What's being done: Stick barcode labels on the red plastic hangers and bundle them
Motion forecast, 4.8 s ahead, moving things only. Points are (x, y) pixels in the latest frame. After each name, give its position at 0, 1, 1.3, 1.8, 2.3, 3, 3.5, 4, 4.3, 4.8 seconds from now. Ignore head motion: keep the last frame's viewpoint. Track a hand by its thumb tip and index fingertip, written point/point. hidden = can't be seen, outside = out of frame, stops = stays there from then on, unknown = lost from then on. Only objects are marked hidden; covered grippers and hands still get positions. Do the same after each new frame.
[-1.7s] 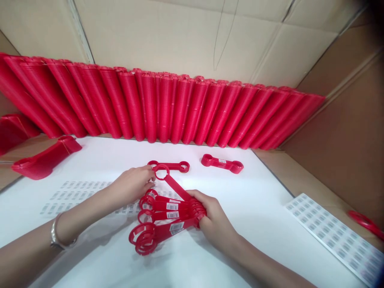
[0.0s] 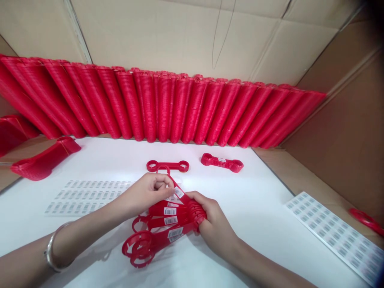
bunch of red plastic hangers: (169, 222) (169, 222) (185, 228) (201, 229) (196, 225) (219, 154) (223, 156) hidden hidden hidden
bunch of red plastic hangers: (167, 166) (167, 166) (167, 166) (167, 166) (167, 166) (167, 166) (169, 168) (166, 162) (157, 155) (165, 173)
left hand: (176, 189)/(172, 196) (175, 184)/(168, 179) (179, 200)/(173, 211) (180, 243)/(182, 230) (197, 242)/(194, 231) (211, 150)/(207, 149) (164, 171)/(166, 171) (163, 165)/(164, 166) (153, 155)/(154, 159) (152, 163)/(163, 163)
right hand: (198, 224)/(176, 207) (195, 218)/(174, 204) (210, 221)/(197, 216) (228, 236)/(210, 216) (210, 228)/(209, 230) unknown

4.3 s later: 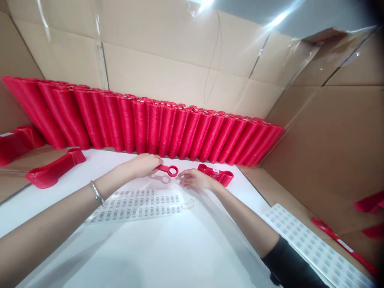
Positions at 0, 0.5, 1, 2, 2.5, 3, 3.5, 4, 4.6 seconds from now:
bunch of red plastic hangers: (162, 168) (169, 183) (168, 183) (171, 183) (171, 184) (170, 186) (171, 186) (166, 201) (166, 203)
barcode label sheet: (127, 206) (127, 206) (123, 219) (136, 218) stops
left hand: (157, 168)/(158, 171) (158, 174)/(167, 175) (164, 212)/(167, 214) (170, 189)/(166, 196) (169, 188)/(165, 195) (171, 194)/(165, 182) (163, 187)/(160, 184) (157, 200)/(157, 200) (167, 191)/(162, 199)
right hand: (180, 183)/(176, 180) (178, 193)/(175, 192) (178, 202)/(173, 200) (183, 204)/(176, 201) (182, 204)/(173, 201) (180, 206)/(173, 204) (183, 205)/(172, 201) (180, 211)/(171, 210) (181, 212)/(171, 209)

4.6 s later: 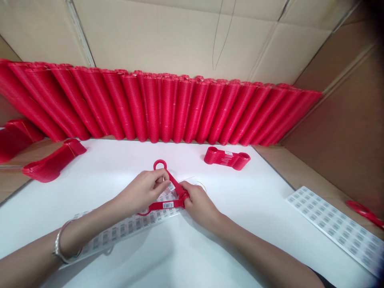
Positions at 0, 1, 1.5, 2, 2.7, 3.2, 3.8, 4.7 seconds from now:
bunch of red plastic hangers: (172, 194) (170, 196) (169, 197) (168, 191) (167, 197) (166, 204) (166, 206) (166, 197)
left hand: (171, 181)/(166, 190) (171, 179)/(169, 187) (173, 183)/(164, 163) (158, 168)/(154, 171) (162, 188)/(158, 194) (173, 183)/(166, 189) (175, 190)/(164, 181) (155, 176)/(152, 181)
right hand: (189, 201)/(178, 199) (189, 202)/(176, 200) (187, 204)/(172, 198) (191, 200)/(174, 193) (187, 202)/(176, 199) (188, 206)/(172, 200) (188, 207)/(173, 202) (188, 203)/(169, 192)

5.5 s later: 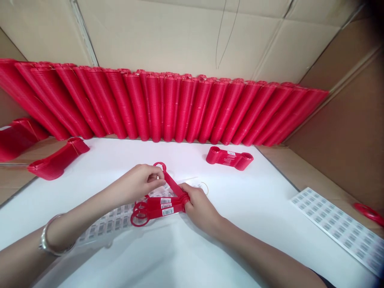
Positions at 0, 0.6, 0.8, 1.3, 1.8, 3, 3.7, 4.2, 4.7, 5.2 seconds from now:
bunch of red plastic hangers: (167, 200) (163, 206) (163, 205) (163, 205) (166, 198) (162, 207) (161, 210) (161, 205) (162, 200) (163, 200)
left hand: (164, 182)/(160, 188) (173, 181)/(168, 189) (171, 181)/(167, 187) (172, 179)/(164, 162) (157, 170)/(156, 173) (171, 183)/(166, 189) (172, 186)/(163, 184) (166, 170)/(162, 162) (150, 175)/(151, 179) (150, 179)/(145, 186)

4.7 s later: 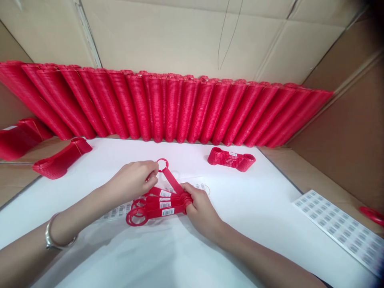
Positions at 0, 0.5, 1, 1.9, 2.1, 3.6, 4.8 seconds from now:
bunch of red plastic hangers: (164, 200) (164, 200) (163, 206) (163, 209) (165, 208) (205, 208) (234, 151)
left hand: (152, 175)/(153, 179) (152, 180)/(147, 186) (172, 183)/(166, 189) (177, 189)/(169, 180) (178, 189)/(170, 174) (204, 217)/(200, 213) (229, 155)/(225, 156)
right hand: (189, 205)/(170, 192) (189, 204)/(173, 197) (186, 206)/(171, 202) (190, 208)/(172, 200) (190, 207)/(172, 199) (221, 214)/(219, 220) (242, 157)/(235, 151)

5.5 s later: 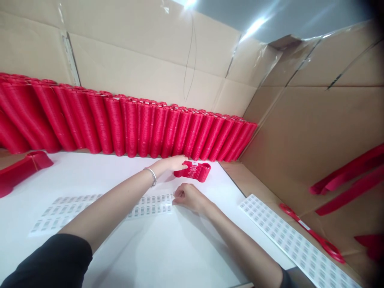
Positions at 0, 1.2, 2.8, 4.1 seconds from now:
stack of labeled red hangers: (193, 171) (192, 170) (191, 172) (174, 163)
thin rubber band: (174, 198) (208, 165) (202, 174) (184, 167)
right hand: (175, 200)/(175, 201) (215, 166)/(214, 159) (201, 187)/(198, 169) unknown

